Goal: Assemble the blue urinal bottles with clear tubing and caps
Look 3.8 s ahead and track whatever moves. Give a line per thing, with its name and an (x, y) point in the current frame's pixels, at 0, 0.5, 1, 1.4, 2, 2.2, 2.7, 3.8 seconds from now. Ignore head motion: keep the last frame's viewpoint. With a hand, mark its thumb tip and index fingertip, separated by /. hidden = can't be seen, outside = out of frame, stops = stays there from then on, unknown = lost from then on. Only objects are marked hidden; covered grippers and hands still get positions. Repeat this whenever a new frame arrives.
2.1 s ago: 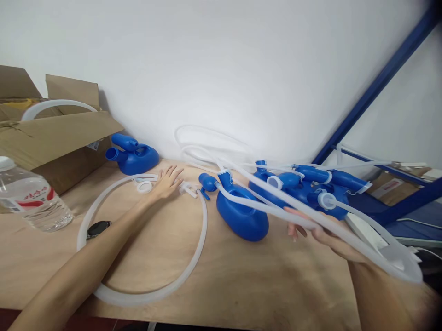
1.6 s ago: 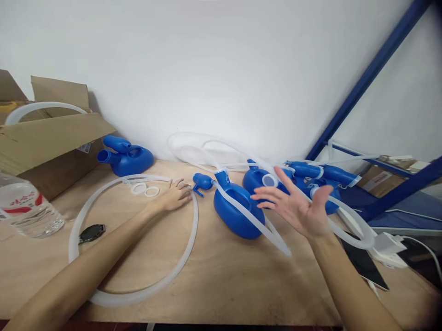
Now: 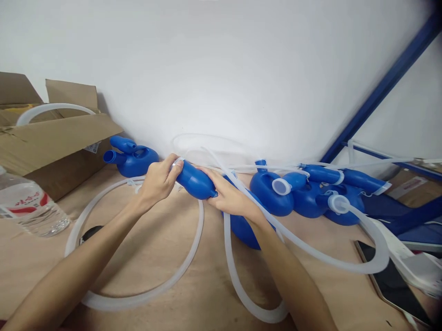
blue funnel receiver with clip: (196, 181) (199, 176) (202, 176) (199, 186) (209, 185) (215, 197) (230, 158) (221, 165)
clear tube with connector cap: (269, 315) (275, 316) (276, 316) (278, 320) (279, 312) (280, 313) (279, 297) (274, 299)
white plastic rim ring: (178, 166) (179, 164) (179, 166) (176, 179) (188, 180) (184, 195) (158, 192) (154, 202)
translucent tethered lid: (175, 165) (167, 168) (163, 185) (156, 189) (144, 203) (140, 208) stops
left hand: (180, 159)/(181, 165) (174, 162)/(178, 158) (183, 182)/(188, 182) (179, 193)/(180, 196) (194, 192)/(184, 192) (185, 205)/(175, 205) (152, 199)/(150, 197) (222, 192)/(222, 185)
right hand: (209, 196)/(192, 167) (212, 196)/(200, 163) (217, 197)/(202, 161) (220, 203)/(196, 169) (227, 198)/(205, 171) (239, 200)/(212, 179) (232, 174)/(232, 158) (224, 180)/(226, 168)

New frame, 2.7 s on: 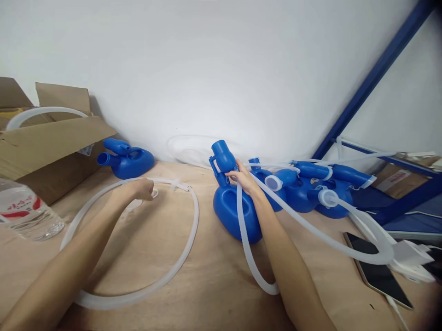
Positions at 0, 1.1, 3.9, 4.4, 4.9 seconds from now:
blue funnel receiver with clip: (224, 157) (217, 165) hidden hidden (215, 169)
clear tube with connector cap: (271, 289) (268, 292) (264, 290) (261, 287) (265, 289)
white plastic rim ring: (153, 193) (161, 208) stops
left hand: (148, 200)/(146, 198) (216, 191)/(217, 185) (187, 157)/(192, 152) (161, 185)/(171, 170) (207, 187)/(200, 188)
right hand: (226, 173)/(226, 157) (218, 180)/(220, 167) unknown

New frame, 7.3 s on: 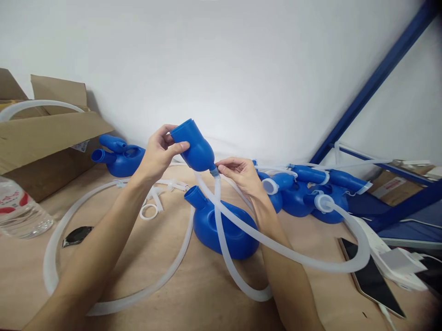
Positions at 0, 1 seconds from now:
blue funnel receiver with clip: (194, 147) (185, 142)
left hand: (191, 144)/(182, 134) (185, 133)/(175, 134)
right hand: (215, 167)/(215, 164) (220, 173)/(213, 173)

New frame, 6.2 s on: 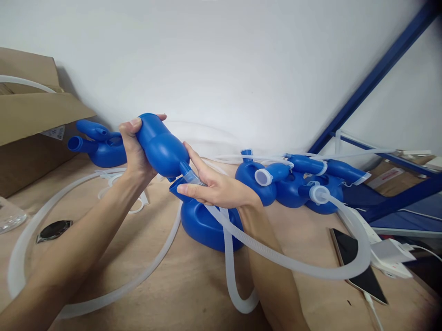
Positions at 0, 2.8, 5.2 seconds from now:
blue funnel receiver with clip: (162, 147) (102, 110) (201, 176)
clear tube with connector cap: (244, 306) (243, 291) (272, 326)
left hand: (127, 112)/(161, 117) (27, 69)/(81, 74) (196, 163)/(203, 164)
right hand: (176, 190)/(179, 138) (221, 159)/(213, 144) (214, 195)/(217, 202)

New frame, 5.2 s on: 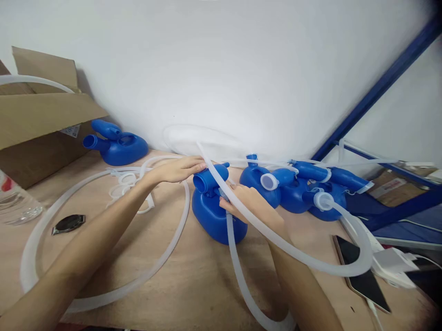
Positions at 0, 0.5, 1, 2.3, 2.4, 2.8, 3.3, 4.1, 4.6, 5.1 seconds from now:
blue funnel receiver with clip: (211, 177) (209, 177) (145, 112) (148, 135) stops
blue urinal bottle: (218, 216) (219, 212) (163, 133) (160, 152) stops
clear tube with connector cap: (278, 325) (285, 320) (285, 301) (214, 306) stops
blue funnel receiver with clip: (282, 177) (282, 177) hidden (283, 178) (280, 181) (263, 184) (255, 178) (236, 160) (213, 165) (216, 170)
white plastic rim ring: (269, 182) (269, 182) (269, 182) (270, 183) (265, 183) (248, 189) (239, 181) (205, 148) (209, 145) (213, 142)
translucent tethered lid: (268, 182) (268, 182) (268, 182) (269, 183) (264, 183) (247, 189) (238, 181) (203, 146) stops
small metal hose clamp: hidden (252, 199) (279, 174) (149, 234) stops
left hand: (207, 165)/(213, 166) (196, 185)/(204, 171) (147, 132)/(133, 119) (167, 161)/(164, 150) (175, 169)/(177, 155) (197, 182)/(202, 157) (181, 166)/(183, 155) (218, 146)/(215, 135) (197, 135)/(202, 146) (205, 146)/(208, 152)
right hand: (223, 197)/(225, 203) (252, 162)/(234, 149) (290, 143)/(288, 136) (268, 176)/(274, 168) (266, 193)/(276, 164) (258, 195)/(257, 172) (249, 185)/(255, 164) (225, 178)/(240, 151) (208, 180)/(228, 157) (212, 183)/(232, 171)

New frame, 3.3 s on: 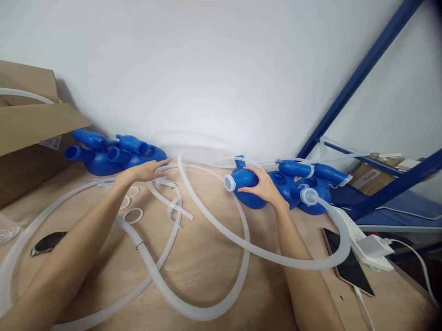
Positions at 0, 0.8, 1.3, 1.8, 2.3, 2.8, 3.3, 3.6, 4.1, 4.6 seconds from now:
blue funnel receiver with clip: (243, 179) (219, 163) (198, 170) (202, 174) (227, 153) (224, 157) (217, 158) (207, 168) (208, 174) (219, 170)
white plastic rim ring: (229, 183) (191, 153) (195, 150) (199, 147) (203, 143) (198, 146) (194, 149) (182, 162) (180, 169) (131, 192)
translucent tethered lid: (228, 183) (188, 152) (189, 151) (190, 150) (191, 149) (185, 174) (171, 191) (134, 196) (128, 211) (128, 211)
left hand: (171, 172)/(172, 161) (202, 152)/(200, 140) (182, 142)/(188, 152) (192, 152)/(195, 157) (197, 155)/(195, 145) (208, 182)/(206, 178) (199, 168)/(189, 172) (155, 183)/(157, 175) (187, 180)/(172, 179) (148, 174)/(142, 162)
right hand: (239, 186)/(243, 166) (212, 182)/(225, 154) (196, 185)/(214, 161) (200, 187)/(219, 174) (221, 170)/(239, 153) (219, 174)/(231, 154) (212, 173)/(227, 154) (208, 183)/(219, 156) (215, 191)/(221, 159) (221, 190)/(229, 154)

